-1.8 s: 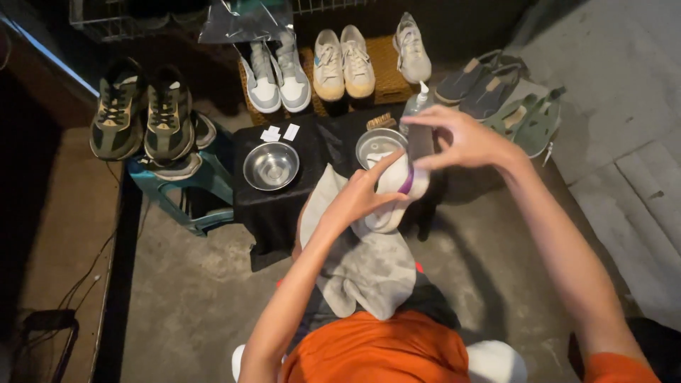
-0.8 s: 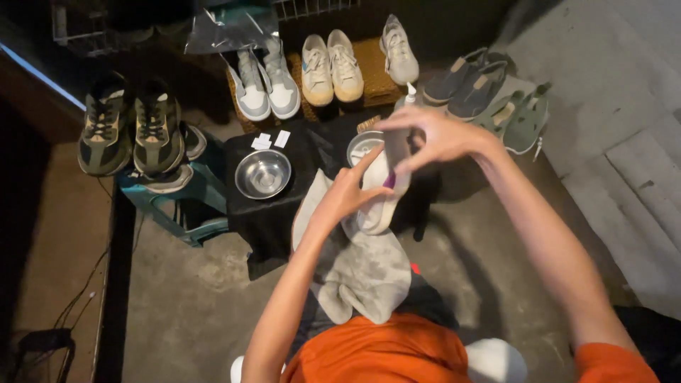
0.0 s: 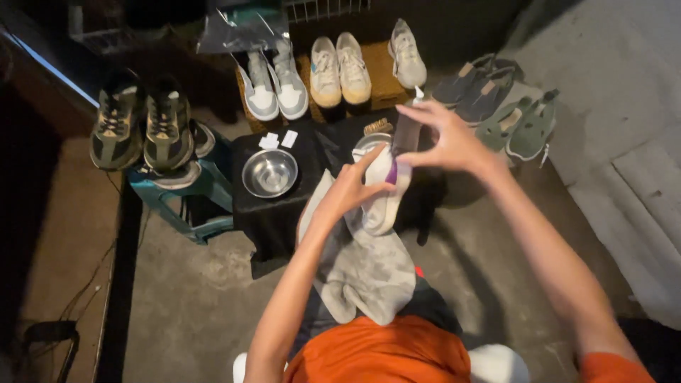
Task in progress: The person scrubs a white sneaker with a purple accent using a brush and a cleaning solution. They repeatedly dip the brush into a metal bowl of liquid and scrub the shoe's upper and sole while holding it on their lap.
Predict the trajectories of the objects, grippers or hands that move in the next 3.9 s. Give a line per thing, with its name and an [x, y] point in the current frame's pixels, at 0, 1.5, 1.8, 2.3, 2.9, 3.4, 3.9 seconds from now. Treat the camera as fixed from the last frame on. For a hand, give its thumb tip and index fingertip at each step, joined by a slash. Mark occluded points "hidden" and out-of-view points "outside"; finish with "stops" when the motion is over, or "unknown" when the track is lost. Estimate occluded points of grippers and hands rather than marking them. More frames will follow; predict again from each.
white sneaker with purple accent: [383, 195] [376, 180] stops
dark rectangular scrub brush: [406, 135] [401, 164] [401, 174] [391, 198] [391, 194] [397, 193] [397, 206]
left hand: [396, 189]/[386, 141] [382, 171]/[374, 133] [382, 164]/[371, 129] [382, 162]/[370, 126] [380, 172]/[376, 122] [378, 172]/[382, 124] [378, 173]/[383, 122]
right hand: [401, 169]/[397, 107] [400, 190]/[390, 148] [403, 199]/[384, 165] [392, 221]/[379, 182] [390, 220]/[382, 172] [401, 219]/[378, 179] [400, 231]/[379, 184]

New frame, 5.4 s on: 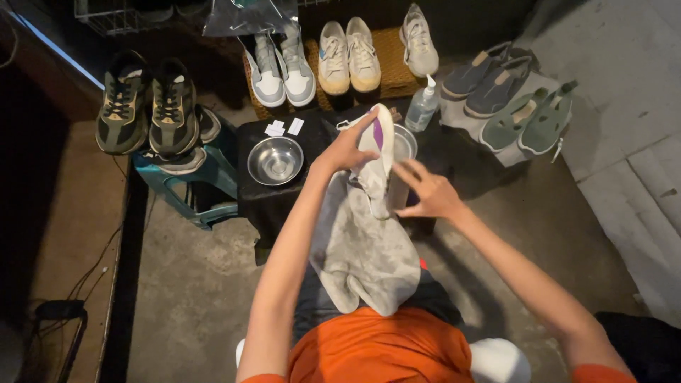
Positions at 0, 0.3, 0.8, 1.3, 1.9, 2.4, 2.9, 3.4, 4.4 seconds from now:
white sneaker with purple accent: [377, 164] [384, 167] stops
dark rectangular scrub brush: [398, 189] [400, 178] [411, 168] [406, 180] [406, 195] [423, 139] [415, 162] [412, 175] [409, 174]
left hand: [381, 157]/[380, 107] [385, 163]/[389, 114] [390, 164]/[399, 113] [391, 163]/[401, 113] [393, 165]/[402, 114] [396, 168]/[408, 114] [394, 166]/[402, 115] stops
right hand: [394, 213]/[392, 165] [400, 204]/[390, 154] [413, 194]/[397, 158] [405, 205]/[388, 162] [408, 221]/[393, 176] [413, 161]/[424, 108] [415, 184]/[400, 149] [411, 192]/[394, 166] [412, 197]/[395, 160]

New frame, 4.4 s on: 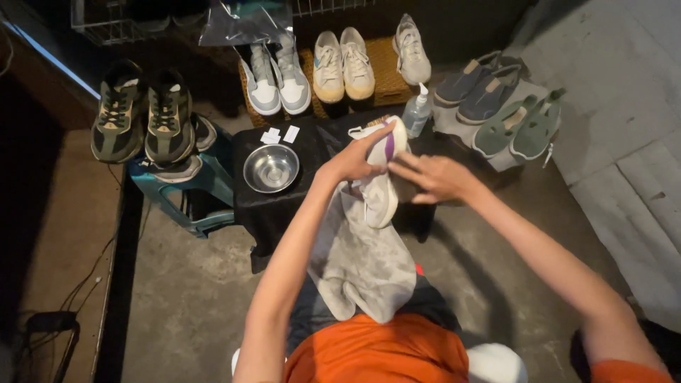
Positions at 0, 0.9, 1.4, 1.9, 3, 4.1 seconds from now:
white sneaker with purple accent: [382, 174] [374, 167] [371, 166] [379, 172] [390, 192] [381, 188]
dark rectangular scrub brush: [404, 181] [388, 232] [391, 218] [398, 195] [425, 179] [430, 172]
left hand: [386, 171]/[396, 122] [371, 160]/[377, 116] [366, 158]/[367, 114] [384, 168]/[389, 119] [398, 205]/[407, 146] [375, 173]/[345, 145]
right hand: [407, 203]/[390, 167] [389, 255]/[376, 223] [388, 240]/[387, 201] [399, 219]/[390, 174] [424, 209]/[409, 152] [424, 202]/[421, 151]

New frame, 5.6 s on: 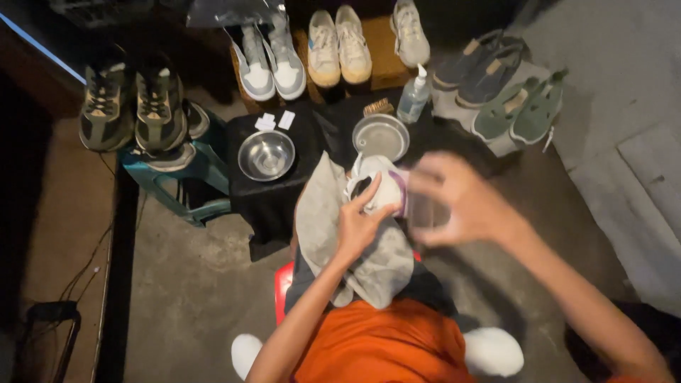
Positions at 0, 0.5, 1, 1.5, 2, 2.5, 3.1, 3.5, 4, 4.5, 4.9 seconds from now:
white sneaker with purple accent: [380, 187] [382, 188] [383, 191] [376, 189] [380, 196] [381, 195] [377, 183] [378, 176] [378, 171] [372, 161] [372, 154]
dark rectangular scrub brush: [422, 204] [428, 188] [420, 175] [410, 193] [404, 173] [404, 169] [414, 162] [407, 211] [408, 192] [405, 173] [398, 173]
left hand: [397, 206]/[378, 173] [397, 209]/[376, 177] [399, 213]/[370, 176] [396, 209]/[367, 174] [392, 220]/[366, 184] [392, 217]/[368, 181] [392, 196]/[365, 165] [390, 184]/[360, 157] [393, 161]/[364, 137] [373, 135]/[350, 121] [375, 124]/[350, 112]
right hand: [416, 238]/[403, 180] [423, 220]/[407, 155] [417, 213]/[405, 155] [414, 227]/[386, 171] [398, 192]/[386, 161] [394, 187]/[387, 153] [405, 199]/[402, 145] [411, 245]/[389, 207] [412, 222]/[395, 192] [407, 194]/[393, 170] [400, 191]/[383, 177]

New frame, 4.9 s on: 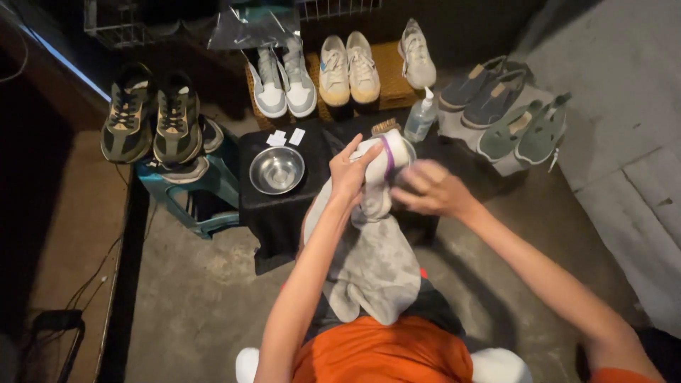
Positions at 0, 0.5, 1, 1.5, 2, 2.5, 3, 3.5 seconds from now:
white sneaker with purple accent: [381, 172] [372, 171] [373, 168] [371, 169] [371, 169] [371, 167] [371, 163] [368, 158]
dark rectangular scrub brush: [405, 191] [400, 184] [400, 177] [400, 165] [399, 172] [404, 191] [432, 166] [428, 168]
left hand: [384, 144]/[360, 133] [378, 155]/[356, 123] [378, 171]/[374, 133] [373, 168]/[371, 131] [368, 166]/[367, 133] [368, 166]/[363, 132] [364, 162]/[360, 129] [363, 158]/[354, 124]
right hand: [407, 209]/[392, 195] [400, 202]/[387, 185] [395, 201]/[383, 170] [402, 187]/[387, 168] [394, 187]/[381, 171] [402, 210]/[398, 179] [418, 179]/[439, 145] [411, 175]/[439, 152]

